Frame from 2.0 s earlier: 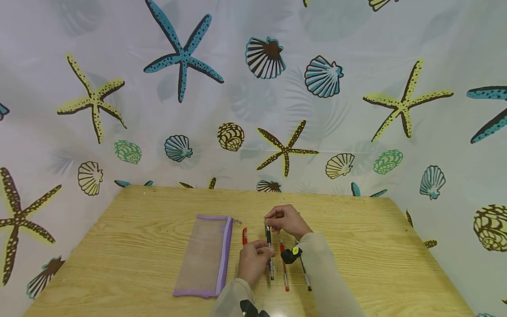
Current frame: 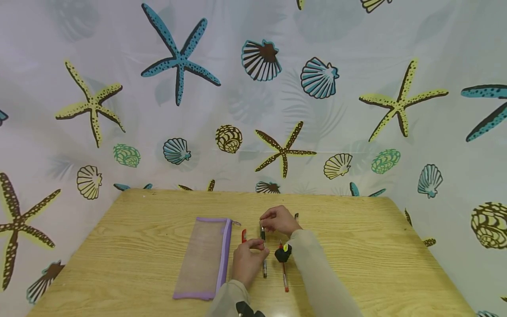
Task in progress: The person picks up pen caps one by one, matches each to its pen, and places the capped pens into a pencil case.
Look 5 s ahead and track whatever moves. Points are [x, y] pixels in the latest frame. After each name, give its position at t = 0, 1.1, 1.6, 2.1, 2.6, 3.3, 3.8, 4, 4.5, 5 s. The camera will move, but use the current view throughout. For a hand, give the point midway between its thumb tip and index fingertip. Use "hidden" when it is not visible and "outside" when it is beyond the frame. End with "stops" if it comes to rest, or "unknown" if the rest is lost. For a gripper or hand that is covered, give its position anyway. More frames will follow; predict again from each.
left hand: [268, 241] [267, 242] [267, 242] [267, 242] [269, 241] [276, 243] [281, 243] [282, 244] [283, 247] [283, 250]
right hand: [261, 218] [258, 224] [258, 224] [258, 224] [259, 222] [266, 215] [272, 213] [274, 212] [278, 210] [282, 207]

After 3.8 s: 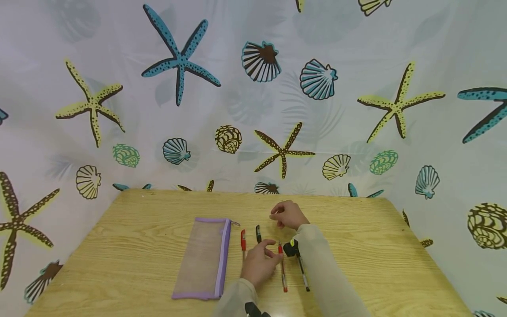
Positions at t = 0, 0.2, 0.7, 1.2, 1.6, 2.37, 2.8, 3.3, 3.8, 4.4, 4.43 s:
red gel pen: [282, 267] [282, 267] [282, 267] [282, 264] [282, 264] [283, 263] [282, 262] [282, 260] [281, 256] stops
right hand: [271, 213] [273, 212] [277, 210] [281, 208] [281, 209] stops

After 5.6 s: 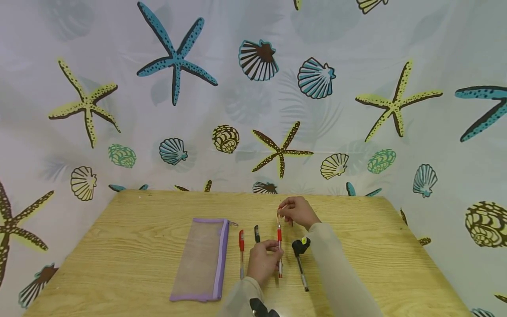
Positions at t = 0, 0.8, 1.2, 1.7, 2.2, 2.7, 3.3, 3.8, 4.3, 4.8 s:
clear pen cap with red clip: [278, 216] [279, 222] stops

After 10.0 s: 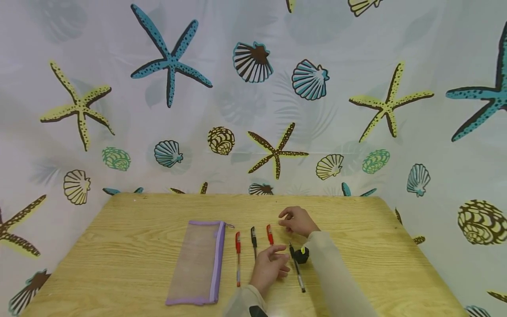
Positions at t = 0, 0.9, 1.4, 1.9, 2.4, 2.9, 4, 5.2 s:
black gel pen: [296, 267] [296, 267] [296, 266] [297, 266] [298, 262] [299, 260] [297, 261] [294, 250]
left hand: [288, 246] [295, 252] [299, 256] [298, 259] [298, 264] [300, 264] [301, 260] [298, 248]
right hand: [279, 217] [291, 222] [293, 222] [293, 222] [293, 223] [294, 222] [297, 221] [292, 212]

